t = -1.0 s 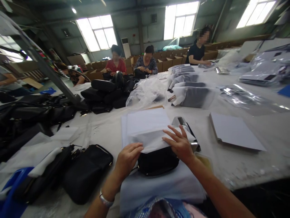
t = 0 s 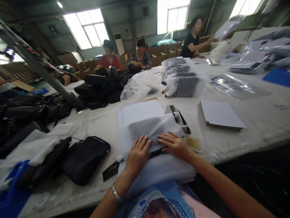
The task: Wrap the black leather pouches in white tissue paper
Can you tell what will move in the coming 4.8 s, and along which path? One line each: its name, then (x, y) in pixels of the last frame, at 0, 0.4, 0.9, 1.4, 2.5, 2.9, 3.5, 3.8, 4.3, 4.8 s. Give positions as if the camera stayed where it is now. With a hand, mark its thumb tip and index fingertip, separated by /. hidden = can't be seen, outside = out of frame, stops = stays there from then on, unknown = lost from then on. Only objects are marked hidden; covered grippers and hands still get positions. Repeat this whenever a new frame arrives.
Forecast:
white tissue paper sheet: (150, 133) (147, 129) (148, 139) (146, 142) (147, 133) stops
left hand: (150, 152)/(152, 140) (143, 142)/(147, 134) (144, 145)/(147, 136) (142, 143)/(144, 133) (135, 143)/(140, 143) (136, 138)/(137, 137) (137, 132)/(138, 125) (145, 139)/(148, 133) stops
right hand: (164, 147)/(158, 140) (158, 141)/(154, 135) (161, 170)/(158, 163) (160, 160)/(159, 163) (159, 140)/(155, 140) (160, 134)/(157, 132) (155, 128)/(157, 125) (161, 124)/(161, 120) (181, 120)/(179, 122) (186, 129)/(184, 129)

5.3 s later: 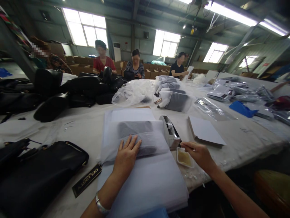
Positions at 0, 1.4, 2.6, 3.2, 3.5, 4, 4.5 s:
left hand: (136, 149)/(142, 141) (136, 149)/(141, 141) (122, 145)/(131, 134) (121, 142)/(122, 130) (121, 142)/(122, 130) (124, 135)/(127, 125) (134, 127)/(134, 120)
right hand: (182, 145)/(179, 144) (174, 132)/(173, 134) (166, 146)/(162, 145) (125, 141)/(129, 140) (125, 142)/(130, 133) (143, 140)/(140, 131) (149, 147)/(139, 133)

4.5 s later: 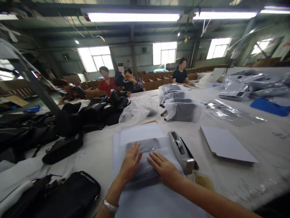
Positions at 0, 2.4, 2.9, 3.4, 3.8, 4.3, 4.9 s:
black leather pouch: (144, 160) (183, 110) stops
white tissue paper sheet: (146, 160) (182, 108) stops
black leather pouch: (72, 197) (72, 197) (72, 197) (77, 199) (94, 205) outside outside

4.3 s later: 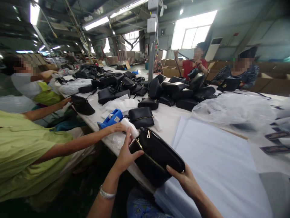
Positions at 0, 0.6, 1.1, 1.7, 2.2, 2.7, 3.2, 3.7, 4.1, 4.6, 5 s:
black leather pouch: (157, 156) (171, 156) (228, 179) (225, 171) (218, 168) (217, 166) (217, 168) stops
left hand: (142, 149)/(127, 129) (132, 138)/(108, 119) (170, 168)/(186, 145) (190, 173)/(187, 159) (173, 152)/(188, 156) (177, 154)/(187, 155) (225, 180)/(230, 168) (223, 180)/(230, 169) (222, 179)/(230, 169) (221, 179)/(230, 169) (218, 177)/(230, 168)
right hand: (168, 167)/(165, 153) (187, 168)/(183, 151) (276, 212)/(258, 185) outside/(280, 186) (255, 199)/(234, 178) (250, 200)/(230, 177) outside outside outside (249, 149)/(241, 145) (227, 140)/(236, 140)

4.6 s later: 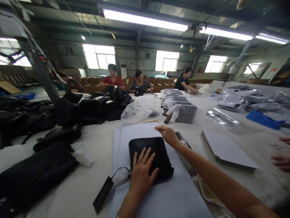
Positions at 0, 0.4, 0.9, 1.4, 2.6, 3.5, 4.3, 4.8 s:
white tissue paper sheet: (154, 173) (154, 173) (149, 154) (152, 150) (156, 154) (156, 172) (159, 175) (156, 162)
left hand: (156, 168)/(156, 153) (154, 168)/(156, 153) (154, 168)/(156, 152) (144, 147)/(144, 133) (147, 161)/(147, 161) (151, 177)/(152, 164) (156, 171)/(152, 158) (150, 162)/(146, 163)
right hand: (157, 129)/(154, 129) (150, 129)/(154, 125) (152, 126)/(152, 126) (159, 129)/(157, 129) (169, 159)/(162, 159) outside/(175, 208) (178, 193)/(177, 194) (165, 153)/(163, 148)

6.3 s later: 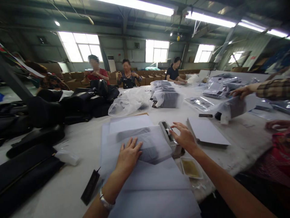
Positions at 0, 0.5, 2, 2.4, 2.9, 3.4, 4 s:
left hand: (139, 151)/(142, 143) (140, 151)/(142, 144) (139, 151)/(142, 143) (139, 150)/(142, 143) (139, 151)/(142, 144) (139, 151)/(142, 143) (137, 149)/(138, 137)
right hand: (170, 130)/(170, 128) (175, 138)/(173, 140) (147, 137)/(149, 136) (146, 133)/(149, 127) (172, 138)/(173, 142) (182, 146)/(179, 149) (186, 146)/(181, 147)

